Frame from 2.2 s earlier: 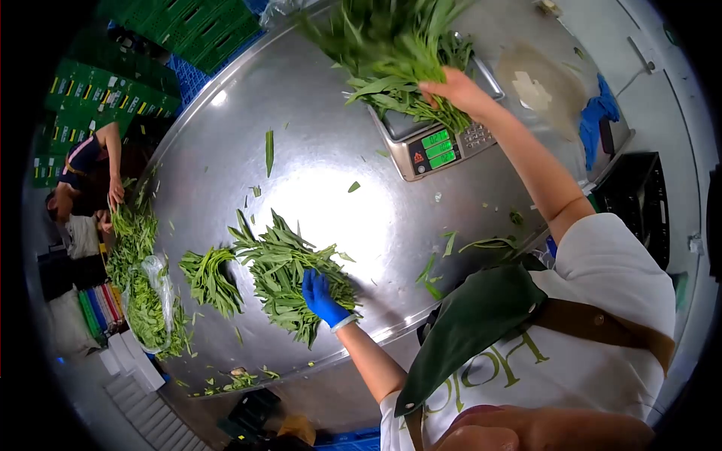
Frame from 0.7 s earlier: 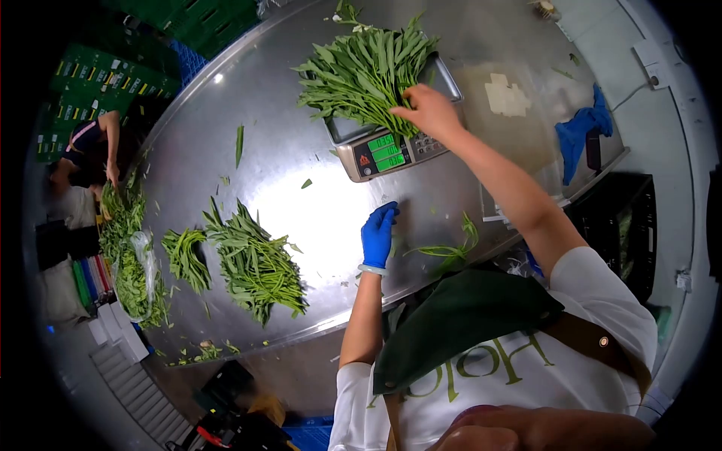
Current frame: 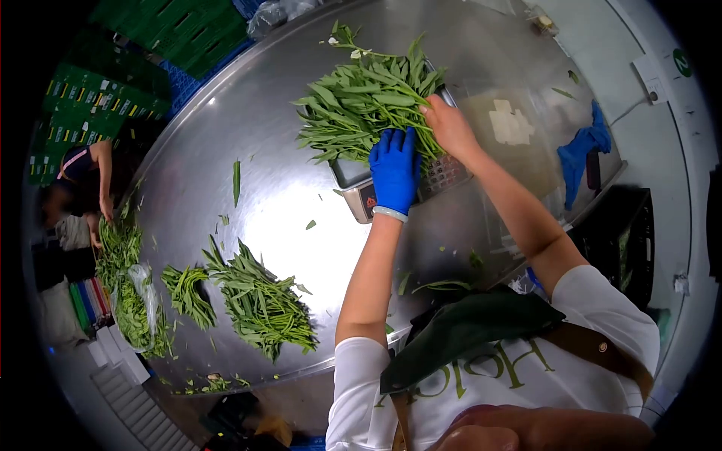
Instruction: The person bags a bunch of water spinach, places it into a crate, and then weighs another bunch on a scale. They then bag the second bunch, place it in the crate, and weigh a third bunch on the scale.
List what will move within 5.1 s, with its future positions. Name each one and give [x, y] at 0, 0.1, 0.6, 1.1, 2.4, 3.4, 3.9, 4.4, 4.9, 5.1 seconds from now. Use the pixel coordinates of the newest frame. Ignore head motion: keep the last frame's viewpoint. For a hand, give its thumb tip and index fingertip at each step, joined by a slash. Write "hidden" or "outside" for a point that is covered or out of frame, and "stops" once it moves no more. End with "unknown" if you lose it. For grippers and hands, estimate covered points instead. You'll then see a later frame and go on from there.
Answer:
large bunch of water spinach: [370, 104] [370, 104] [370, 104] [370, 104] [425, 69] [514, 138] [543, 161] [537, 183] stops
small handful of water spinach: hidden [396, 83] [600, 41] [325, 294] [328, 266] stops
translucent plastic wrapping sheet: [510, 144] [510, 144] [510, 144] [510, 144] [510, 144] [528, 155] [545, 171] [534, 190] [530, 194] [530, 194]
left hand: [417, 155]/[410, 130] [417, 155]/[409, 130] [445, 204]/[432, 169] [352, 297]/[365, 280] [438, 99]/[425, 94] [497, 186]/[494, 184] [519, 182]/[517, 182] [518, 230]/[515, 192] [521, 229]/[518, 192] unknown
right hand: [423, 110]/[430, 109] [425, 99]/[431, 99] [590, 69]/[573, 77] [376, 310]/[375, 300] [461, 117]/[460, 95] [565, 149]/[561, 142] [547, 206]/[548, 204] [531, 221]/[532, 216] [549, 187]/[553, 184] [552, 187]/[554, 181]

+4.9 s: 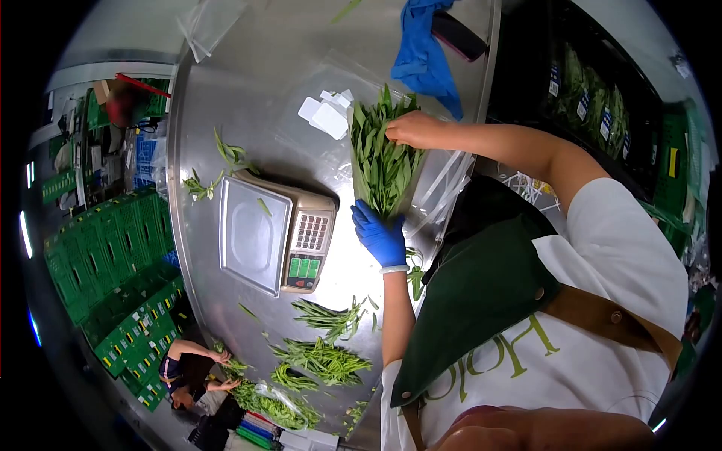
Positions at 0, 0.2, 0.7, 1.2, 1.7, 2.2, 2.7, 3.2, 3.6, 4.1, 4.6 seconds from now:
large bunch of water spinach: [385, 156] [385, 156] [385, 158] [392, 155] [374, 159] [487, 192] [501, 200] [498, 205] [461, 176] [408, 174] [381, 229]
translucent plastic wrapping sheet: [386, 171] [386, 172] [387, 174] [394, 171] [371, 167] [494, 186] [502, 198] [496, 198] [463, 172] [401, 166] [379, 205]
clear plastic bag with label: hidden hidden hidden [370, 165] [370, 165] [370, 165] [383, 147] [399, 149] [419, 189] [400, 192] [387, 277]
right hand: [399, 142]/[399, 137] [397, 146]/[394, 139] [407, 150]/[401, 153] [362, 72]/[337, 63] [379, 189]/[344, 179] [501, 197]/[485, 179] [511, 199]/[501, 175] [483, 176]/[477, 186] [454, 151]/[440, 144] [416, 152]/[423, 138] [434, 213]/[446, 203]

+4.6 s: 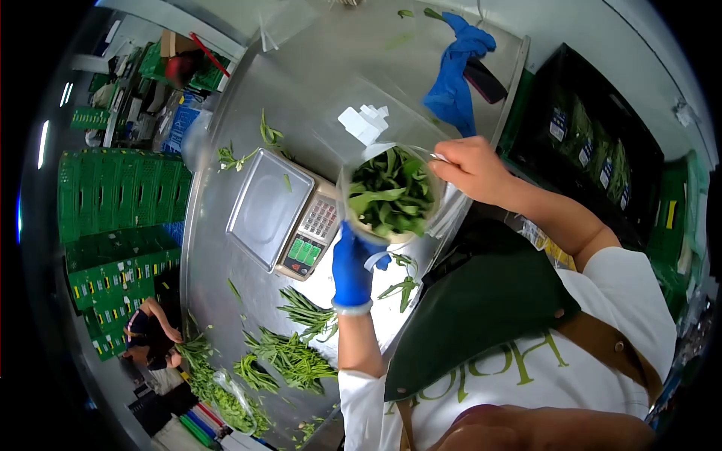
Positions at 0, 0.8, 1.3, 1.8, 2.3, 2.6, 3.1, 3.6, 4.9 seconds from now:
large bunch of water spinach: [390, 194] [398, 215] [402, 228] [400, 223] [445, 230] [440, 228] [442, 229] [438, 231] [426, 233]
translucent plastic wrapping sheet: [390, 198] [405, 81] [398, 77] [388, 97] stops
clear plastic bag with label: [390, 197] [417, 244] [411, 248] [428, 256] [457, 244] [454, 241] [454, 241] [447, 240] [426, 235]
left hand: [342, 227]/[367, 226] [346, 252]/[393, 262] [370, 281]/[408, 289] [429, 312]/[437, 312] [469, 297]/[475, 287] [468, 299]/[473, 292] [474, 300]/[474, 293] [453, 299]/[444, 289] [416, 270]/[408, 272]
right hand: [436, 171]/[446, 166] [460, 240]/[453, 216] [435, 177]/[419, 162] [493, 230]/[490, 225] [514, 258]/[507, 256] [482, 307]/[483, 303] [489, 310]/[489, 306] [545, 231]/[532, 224] [441, 190]/[441, 180]

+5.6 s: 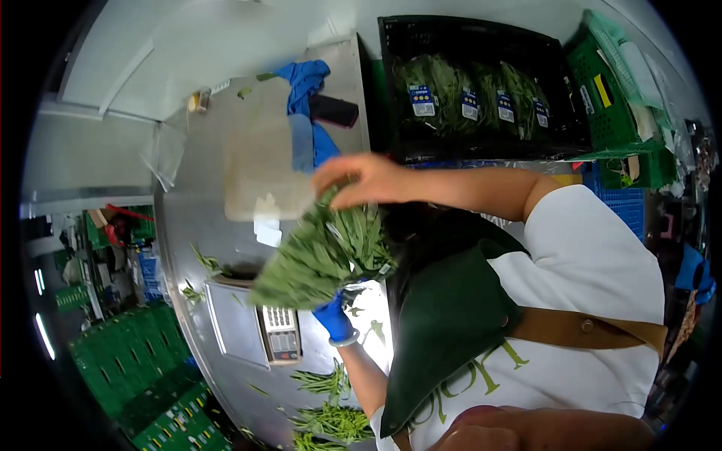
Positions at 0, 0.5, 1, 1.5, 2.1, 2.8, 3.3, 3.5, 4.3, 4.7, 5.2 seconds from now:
large bunch of water spinach: [325, 255] [444, 63] [414, 83] [374, 226] hidden hidden hidden hidden hidden hidden hidden
small handful of water spinach: [323, 382] [323, 382] [323, 382] [323, 382] [300, 386] [304, 412] [333, 426] [335, 421] [342, 420] [347, 420] outside
large bunch of water spinach: [336, 424] [336, 424] [336, 424] [336, 424] [336, 424] [343, 430] [352, 434] [354, 439] [359, 438] outside outside
clear plastic bag with label: [325, 255] [446, 65] [415, 85] [374, 226] hidden hidden hidden hidden hidden hidden hidden
left hand: [333, 289]/[323, 280] [360, 160]/[363, 148] [374, 278]/[369, 268] [364, 394]/[366, 385] [371, 435]/[369, 432] [348, 428]/[349, 430] [351, 429]/[352, 432] [357, 436]/[358, 440] [360, 426]/[365, 435] outside/[384, 450] outside
right hand: [336, 205]/[315, 188] [479, 74]/[469, 73] [427, 105]/[415, 80] [326, 281]/[321, 274] [308, 393]/[307, 388] [308, 417]/[308, 412] [340, 433]/[339, 428] [336, 424]/[334, 419] [348, 424]/[348, 419] [346, 422]/[348, 418] outside

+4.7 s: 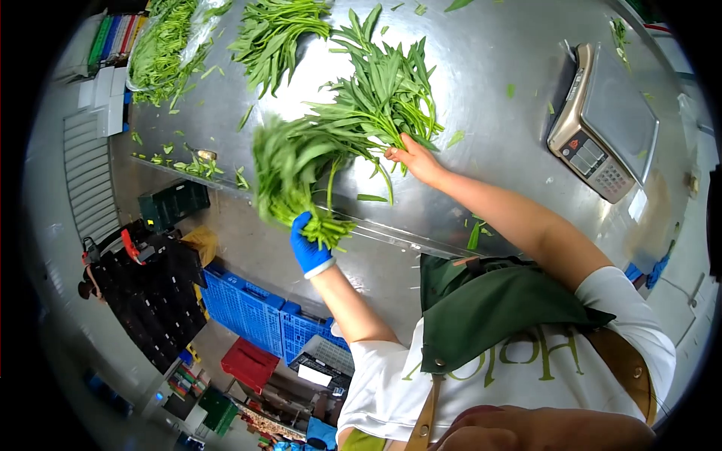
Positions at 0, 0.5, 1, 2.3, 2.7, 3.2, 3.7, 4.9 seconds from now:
small handful of water spinach: [361, 124] [339, 102] hidden hidden hidden hidden hidden hidden
large bunch of water spinach: [293, 180] [255, 192] [671, 94] [657, 143] [657, 143] [664, 146] [677, 248] [635, 285]
translucent plastic wrapping sheet: [660, 203] [660, 203] [660, 203] [643, 228] [626, 236] [626, 236] [626, 236] [617, 276]
left hand: [302, 217]/[304, 207] [310, 254]/[306, 213] [643, 140]/[640, 112] [526, 205]/[523, 202] [593, 156]/[594, 150] [647, 120]/[639, 125] [656, 245]/[653, 231] [621, 258]/[625, 251]
right hand: [393, 149]/[392, 147] [388, 171]/[382, 154] [664, 162]/[665, 139] [631, 243]/[635, 242] [650, 151]/[647, 155] [655, 150]/[648, 140] [654, 259]/[655, 252] [618, 277]/[618, 277]

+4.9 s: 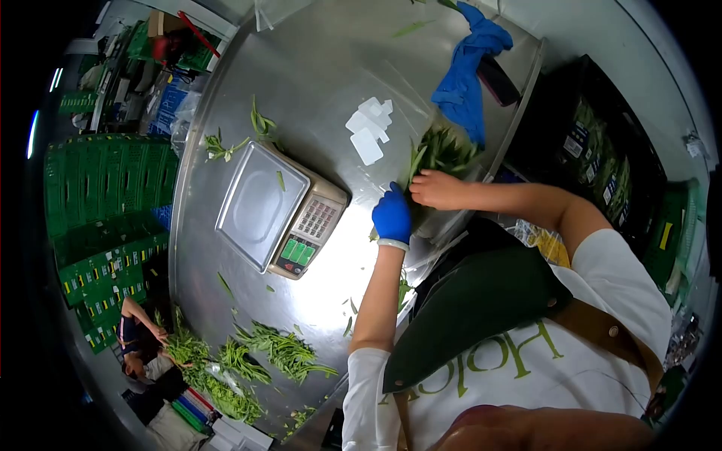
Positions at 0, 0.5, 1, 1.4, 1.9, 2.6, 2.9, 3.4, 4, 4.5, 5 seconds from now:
large bunch of water spinach: [434, 171] [430, 183] [451, 167] [511, 233] [502, 216] [479, 192] [456, 197] [442, 242] [417, 305] [414, 322] [411, 335]
translucent plastic wrapping sheet: [434, 186] [433, 182] [466, 165] [521, 235] [510, 222] [482, 191] [443, 200] [419, 234] [420, 303] [449, 320] [464, 57]
clear plastic bag with label: hidden [391, 192] [391, 192] [402, 174] [469, 214] [483, 259] [478, 275] [509, 334] [444, 416] outside outside
left hand: [397, 198]/[391, 187] [424, 222]/[408, 199] [419, 220]/[418, 216] [432, 186]/[434, 182] [506, 196]/[506, 188] [486, 218]/[486, 205] [462, 265]/[464, 252] [397, 269]/[417, 269] [373, 330]/[376, 325] [391, 312]/[418, 316] [413, 346]/[432, 350]
right hand: [424, 201]/[425, 198] [432, 203]/[396, 191] [480, 183]/[467, 139] [516, 228]/[514, 217] [495, 193]/[486, 198] [492, 160]/[486, 157] [496, 239]/[498, 204] [478, 229]/[484, 211] [475, 290]/[486, 276] [457, 399]/[469, 387] [520, 113]/[515, 113]

